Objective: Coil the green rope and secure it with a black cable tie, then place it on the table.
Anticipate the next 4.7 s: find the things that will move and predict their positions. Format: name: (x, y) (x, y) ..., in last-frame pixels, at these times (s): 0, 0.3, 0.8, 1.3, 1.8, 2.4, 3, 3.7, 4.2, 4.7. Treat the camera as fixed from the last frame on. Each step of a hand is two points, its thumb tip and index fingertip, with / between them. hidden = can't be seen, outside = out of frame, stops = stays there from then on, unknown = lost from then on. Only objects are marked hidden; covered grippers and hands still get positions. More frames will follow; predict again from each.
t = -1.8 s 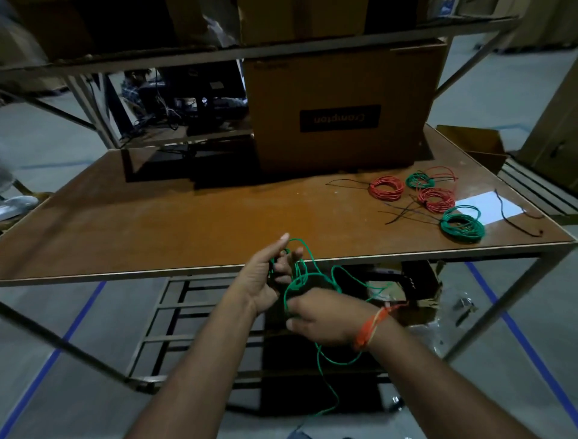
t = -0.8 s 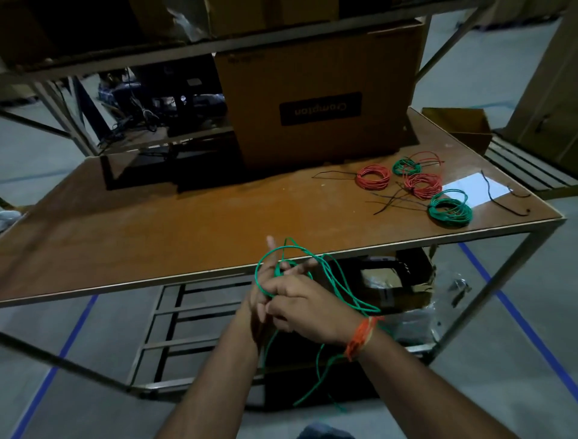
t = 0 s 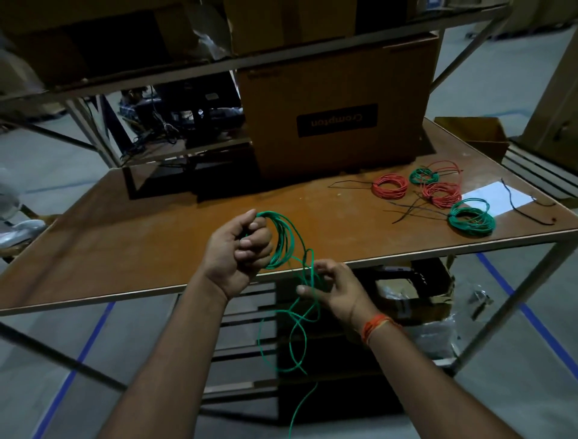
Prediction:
green rope: (284, 249) (246, 231) (268, 240) (276, 208) (264, 222) (229, 227) (212, 232) (216, 235) (220, 230) (225, 209)
left hand: (258, 213)/(253, 228) (209, 199)/(203, 213) (229, 200)/(214, 224) (256, 193)/(252, 202) (219, 202)/(221, 211) (148, 216)/(162, 219) (175, 202)/(184, 212) (171, 220)/(186, 225) (181, 217)/(195, 225) (240, 215)/(227, 217)
right hand: (298, 291)/(309, 274) (314, 246)/(311, 251) (314, 224)/(301, 217) (303, 188)/(291, 180) (301, 217)/(297, 206) (347, 214)/(348, 215) (228, 268)/(237, 257) (237, 232)/(242, 229) (241, 223)/(240, 226) (242, 215)/(241, 216)

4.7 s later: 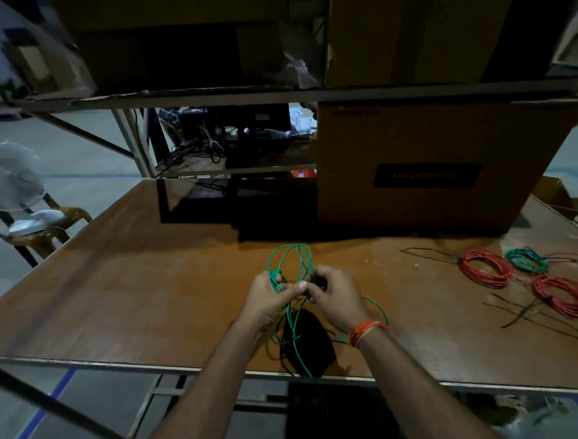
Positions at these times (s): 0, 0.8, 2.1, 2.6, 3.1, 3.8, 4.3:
green rope: (289, 276) (278, 282) (290, 290) (267, 274) (281, 271) (389, 326) (462, 403)
left hand: (308, 288)/(292, 288) (279, 288)/(263, 291) (298, 296)/(280, 290) (274, 267)/(257, 268) (292, 258)/(280, 263) (414, 337)/(400, 340) (465, 355)/(448, 387)
right hand: (309, 287)/(309, 289) (441, 241)/(434, 231) (312, 313)/(298, 278) (388, 297)/(381, 296) (447, 397)/(455, 407) (478, 420)/(481, 434) outside

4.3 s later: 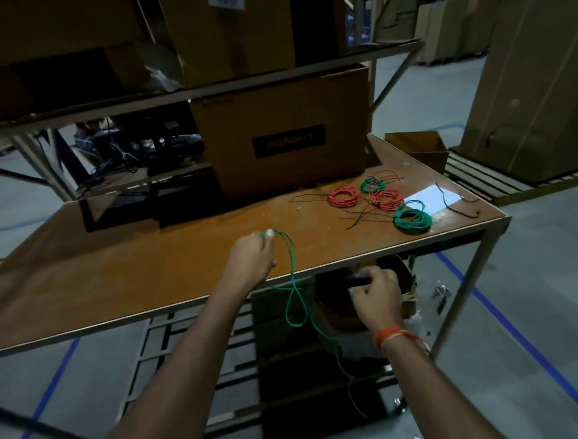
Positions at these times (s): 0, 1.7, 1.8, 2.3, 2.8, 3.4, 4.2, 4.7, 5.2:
green rope: (287, 262) (254, 256) (256, 256) (234, 240) (236, 245) (240, 249) (242, 255) (268, 269) (281, 265)
left hand: (270, 228)/(271, 252) (243, 230)/(233, 242) (246, 228)/(236, 240) (216, 220)/(209, 231) (220, 224)/(216, 234) (221, 228)/(217, 237) (225, 238)/(233, 245) (267, 255)/(269, 273) (284, 264)/(272, 280)
right hand: (360, 288)/(358, 275) (282, 300)/(277, 253) (270, 307)/(271, 263) (291, 330)/(290, 343) (317, 324)/(306, 314) (293, 277)/(292, 282) (286, 295)/(292, 305) (278, 282)/(278, 281) (293, 253)/(297, 259)

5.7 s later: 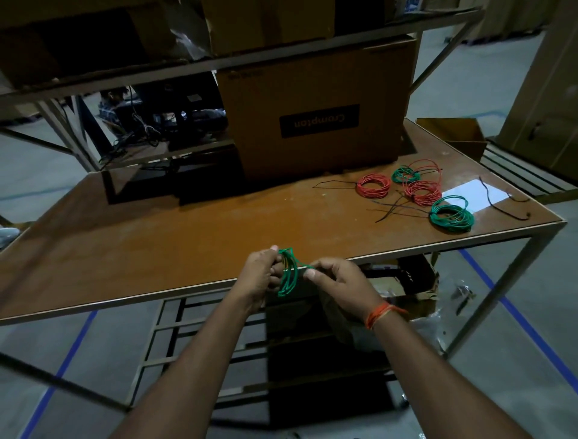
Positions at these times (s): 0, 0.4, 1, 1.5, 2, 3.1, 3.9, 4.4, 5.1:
green rope: (286, 272) (293, 258) (262, 248) (272, 272) (234, 236) (240, 245) (216, 223) (247, 244) (235, 235)
left hand: (276, 246)/(279, 261) (275, 233)/(276, 246) (245, 226)/(250, 234) (264, 245)/(274, 268) (214, 218)/(225, 227) (227, 222)/(228, 239) (213, 208)/(225, 218) (238, 217)/(242, 237) (233, 216)/(240, 234)
right hand: (309, 269)/(309, 281) (301, 273)/(306, 290) (289, 313)/(286, 310) (285, 238)/(287, 242) (277, 293)/(285, 298) (258, 228)/(259, 233) (222, 256)/(217, 257) (260, 212)/(260, 212) (232, 248)/(237, 252)

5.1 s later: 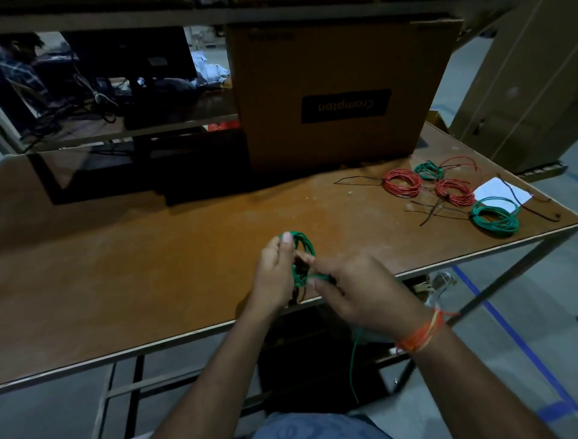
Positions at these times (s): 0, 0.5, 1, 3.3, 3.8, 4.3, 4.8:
green rope: (302, 259) (323, 284) (299, 256) (372, 185) (395, 191) (423, 196) (429, 187)
left hand: (289, 230)/(299, 254) (305, 244)/(308, 272) (271, 231)/(280, 243) (376, 178)/(371, 193) (389, 165)/(392, 195) (406, 159)/(406, 177) (423, 170)/(419, 171)
right hand: (311, 280)/(317, 285) (322, 253)/(334, 256) (340, 271)/(338, 282) (385, 203)/(385, 205) (392, 190)/(392, 174) (420, 178)/(416, 168) (430, 168)/(426, 169)

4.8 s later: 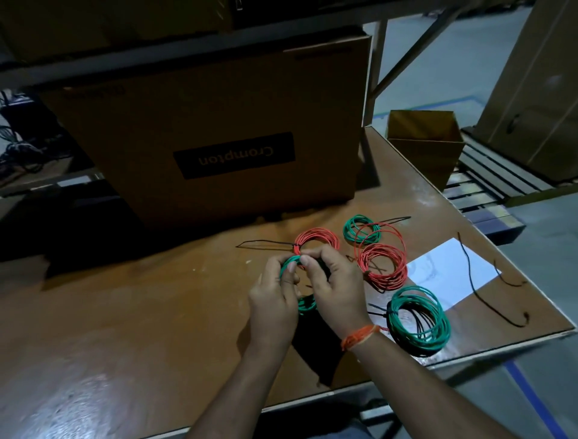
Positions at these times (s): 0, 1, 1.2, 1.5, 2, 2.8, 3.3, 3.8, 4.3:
green rope: (301, 284) (320, 278) (328, 279) (347, 284) (352, 285) (331, 275) (329, 280) (333, 280) (338, 279)
black cable tie: (474, 291) (474, 291) (474, 291) (474, 291) (472, 286) (419, 236) (360, 259) (358, 274) (378, 260)
left hand: (290, 261)/(295, 258) (319, 253)/(323, 251) (325, 251)/(330, 256) (341, 252)/(345, 259) (347, 252)/(351, 259) (323, 245)/(327, 252) (323, 249)/(328, 256) (326, 252)/(331, 256) (330, 256)/(333, 255)
right hand: (306, 256)/(301, 257) (336, 250)/(332, 256) (343, 250)/(339, 256) (410, 241)/(405, 255) (469, 282)/(483, 285) (402, 247)/(398, 253) (352, 270)/(347, 265) (355, 271)/(356, 273) (357, 271)/(358, 290)

